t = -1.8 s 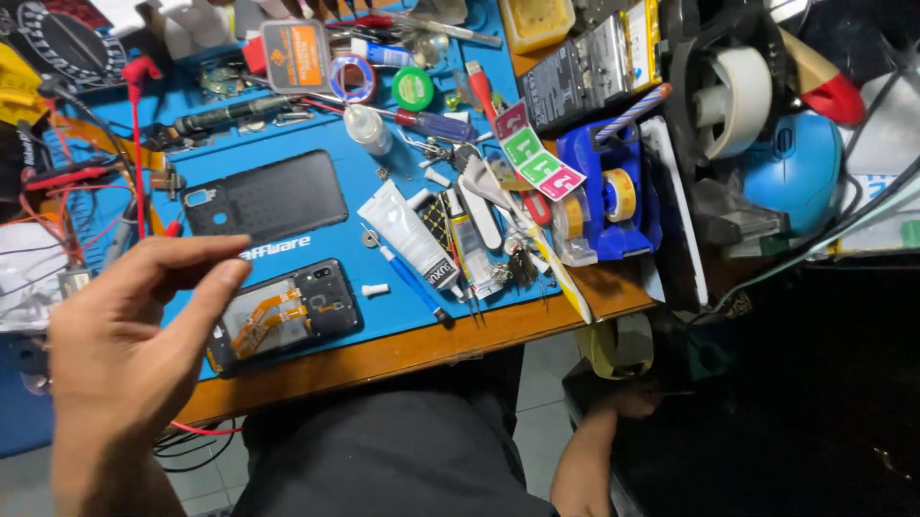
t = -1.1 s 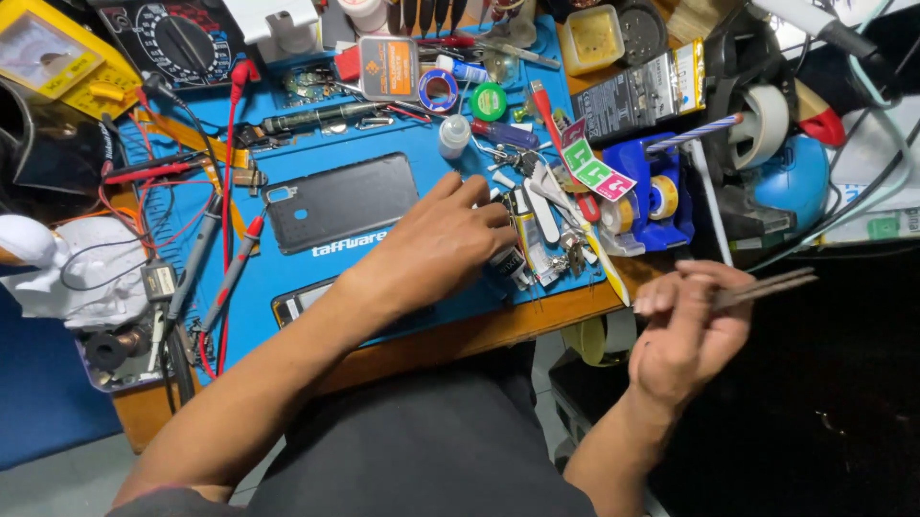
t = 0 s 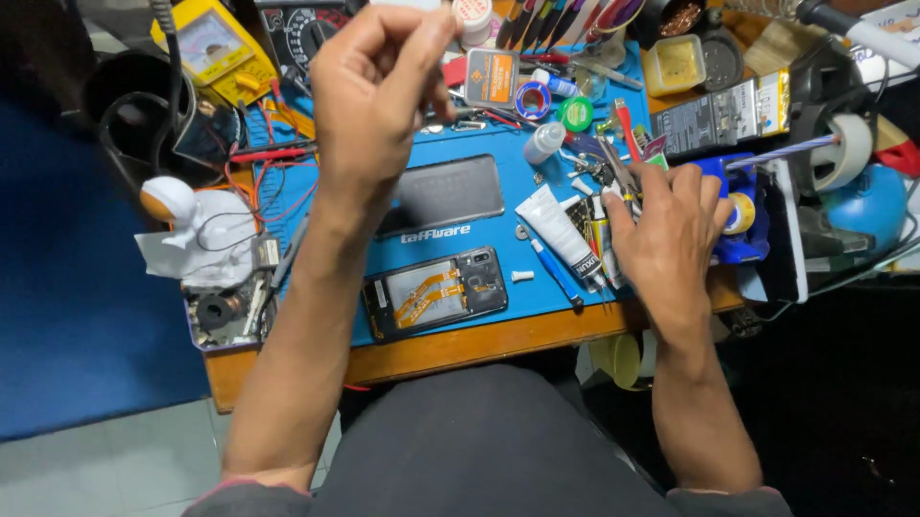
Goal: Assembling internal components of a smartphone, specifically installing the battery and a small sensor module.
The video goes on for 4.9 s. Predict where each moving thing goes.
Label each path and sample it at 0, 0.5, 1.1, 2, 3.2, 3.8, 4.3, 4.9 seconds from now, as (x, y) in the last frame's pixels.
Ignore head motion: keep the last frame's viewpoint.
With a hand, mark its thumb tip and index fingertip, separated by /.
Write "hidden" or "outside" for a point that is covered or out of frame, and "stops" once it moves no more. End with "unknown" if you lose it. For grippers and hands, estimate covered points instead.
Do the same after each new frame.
white and black glue tube: (561, 234) (561, 234) (561, 234) (640, 180) (660, 172) (568, 201) stops
left hand: (446, 33)/(444, 55) (410, 102)/(395, 124) (367, 63)/(343, 110) (539, 232)/(538, 227) (604, 263)/(586, 262) (511, 242)/(510, 226) (531, 267)/(524, 235) (526, 261)/(520, 238)
right hand: (607, 198)/(635, 168) outside unknown

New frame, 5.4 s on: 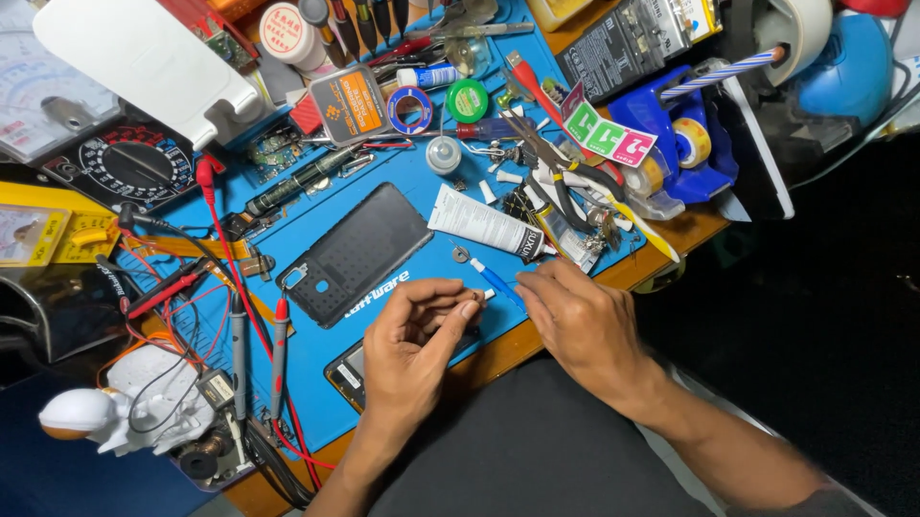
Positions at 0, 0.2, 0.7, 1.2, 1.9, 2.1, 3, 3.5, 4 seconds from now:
left hand: (471, 311)/(461, 288) (466, 309)/(457, 287) (450, 309)/(438, 287) (526, 334)/(529, 311) (470, 311)/(497, 314) (455, 312)/(480, 312) (450, 312)/(449, 303) (466, 303)/(472, 282) (468, 293)/(485, 290)
right hand: (522, 289)/(521, 274) (519, 289)/(517, 282) (552, 295)/(548, 294) (541, 290)/(536, 289) (552, 280)/(532, 280) (545, 287)/(520, 288) (551, 277)/(518, 285) (530, 321)/(527, 300) (490, 333)/(495, 303)

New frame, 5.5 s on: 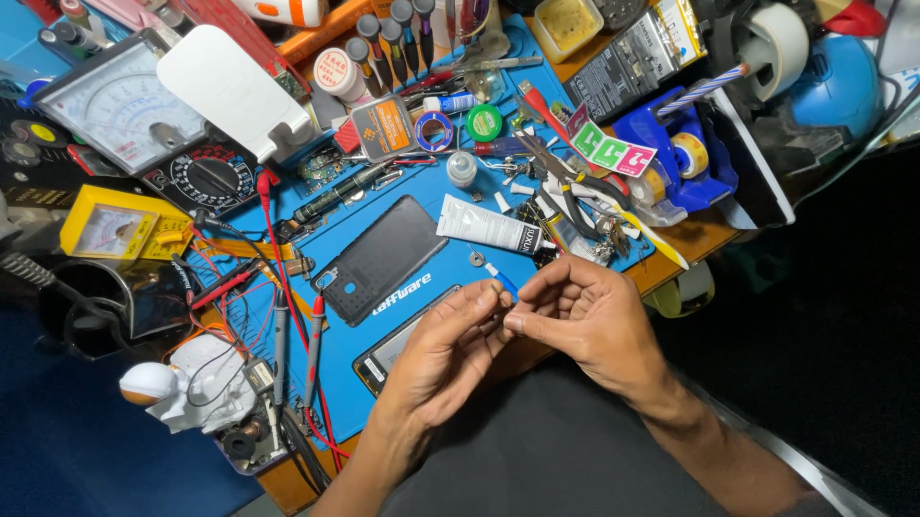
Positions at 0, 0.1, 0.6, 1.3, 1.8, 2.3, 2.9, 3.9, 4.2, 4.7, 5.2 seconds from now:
black and yellow needle-nose pliers: (561, 174) (561, 174) (561, 174) (561, 174) (561, 174) (561, 174) (561, 174) (561, 174) (561, 174) (555, 171) (598, 198)
tiny metal phone component: (505, 302) (505, 302) (507, 301) (509, 302) (508, 302) (508, 305) (509, 307) (512, 305) (511, 302) (444, 249) (457, 243)
left hand: (490, 292)/(501, 286) (491, 292)/(501, 286) (492, 289)/(502, 284) (494, 292)/(502, 285) (493, 294)/(500, 289) (498, 296)/(504, 288) (497, 296)/(507, 292) (506, 295)/(515, 294) (503, 294)/(515, 294) (434, 252)/(444, 245) (451, 252)/(465, 243)
right hand: (510, 322)/(522, 293) (509, 322)/(521, 292) (511, 321)/(522, 292) (513, 320)/(524, 292) (512, 319)/(525, 293) (511, 315)/(526, 297) (513, 320)/(531, 298) (513, 318)/(536, 296) (509, 323)/(537, 295) (559, 205)/(575, 172) (614, 216)/(584, 204)

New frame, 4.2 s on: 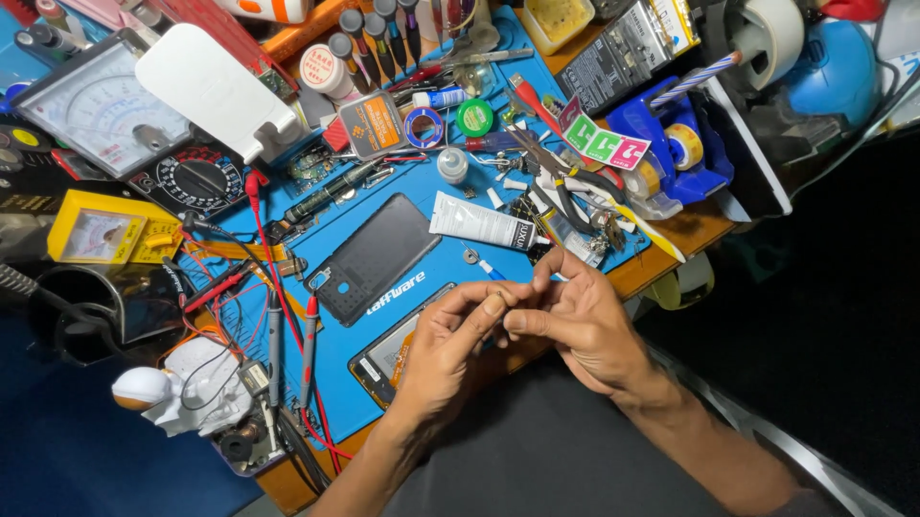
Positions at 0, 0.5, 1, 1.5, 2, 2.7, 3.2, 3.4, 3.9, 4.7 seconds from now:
black and yellow needle-nose pliers: (553, 164) (548, 169) (587, 197) (519, 280) (502, 291) (499, 290) (504, 283) (507, 280) (524, 287) (526, 302)
tiny metal phone component: (506, 302) (437, 249) (451, 243) (449, 249) (456, 249) (456, 247) (479, 260) (482, 260) (492, 270) (499, 282)
left hand: (498, 294)/(510, 293) (427, 253)/(438, 246) (444, 253)/(459, 243) (446, 261)/(437, 254) (450, 262)/(445, 254) (453, 260)/(449, 253) (474, 268)/(469, 267) (478, 271)/(470, 266) (486, 285)/(486, 269) (495, 298)/(494, 282)
right hand: (505, 323)/(533, 294) (554, 202)/(570, 168) (608, 213)/(577, 202) (509, 301)/(496, 278) (494, 312)/(483, 292) (488, 309)/(476, 289) (495, 297)/(489, 302) (498, 292)/(498, 301) (505, 288)/(500, 280) (509, 302)/(511, 309)

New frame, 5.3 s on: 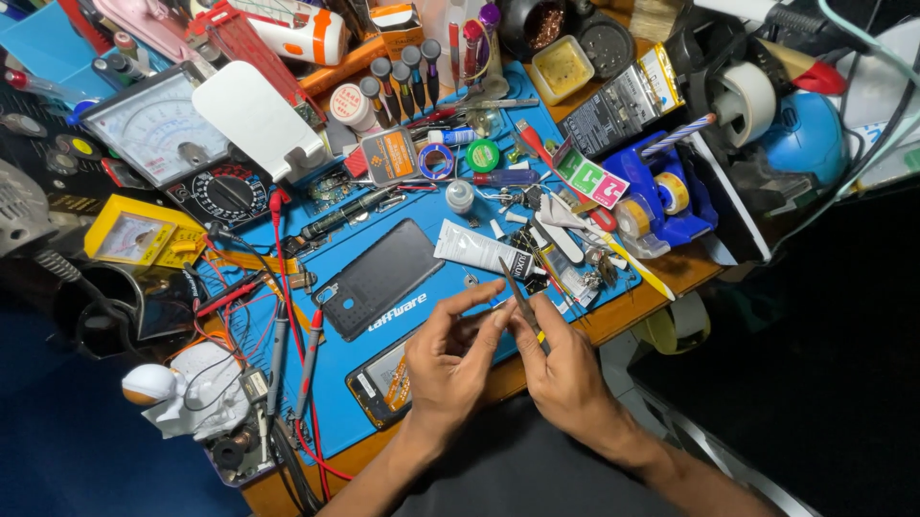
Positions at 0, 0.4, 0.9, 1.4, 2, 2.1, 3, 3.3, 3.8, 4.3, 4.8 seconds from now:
left hand: (503, 317)/(497, 292) (506, 320)/(494, 300) (494, 315)/(497, 306) (494, 309)/(500, 311) (507, 315)/(502, 298) (505, 314)/(507, 302) (504, 315)/(506, 306) (496, 311)/(503, 311) (499, 310)/(495, 301) (500, 313)/(504, 304) (508, 326)/(483, 291)

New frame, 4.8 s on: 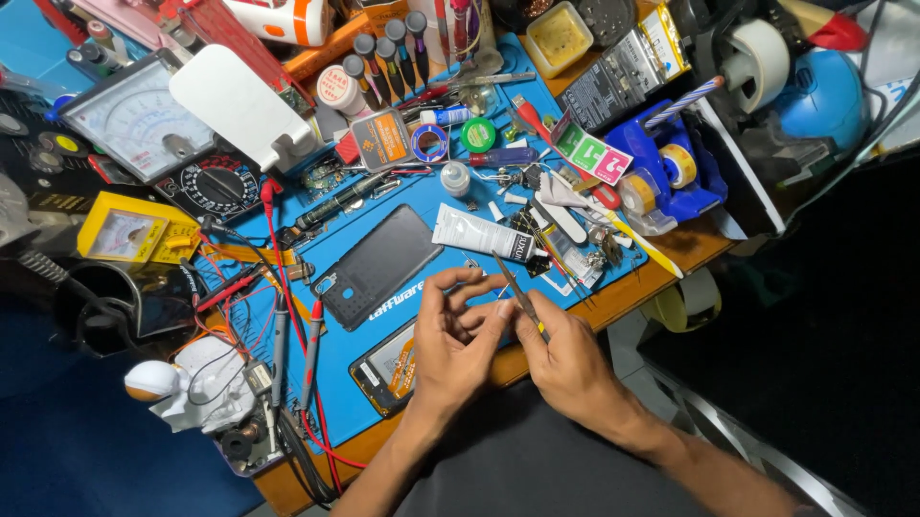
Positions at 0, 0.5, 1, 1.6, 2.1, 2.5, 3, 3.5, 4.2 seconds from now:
left hand: (509, 309)/(482, 274) (511, 305)/(493, 291) (493, 307)/(496, 293) (498, 304)/(493, 295) (494, 299)/(495, 287) (509, 305)/(492, 280) (517, 310)/(474, 276) (491, 302)/(490, 296) (493, 304)/(497, 309)
right hand: (515, 308)/(513, 333) (520, 313)/(518, 336) (504, 323)/(513, 334) (506, 317)/(515, 330) (508, 314)/(501, 317) (520, 316)/(515, 330) (519, 309)/(501, 336) (509, 317)/(515, 332) (522, 331)/(529, 337)

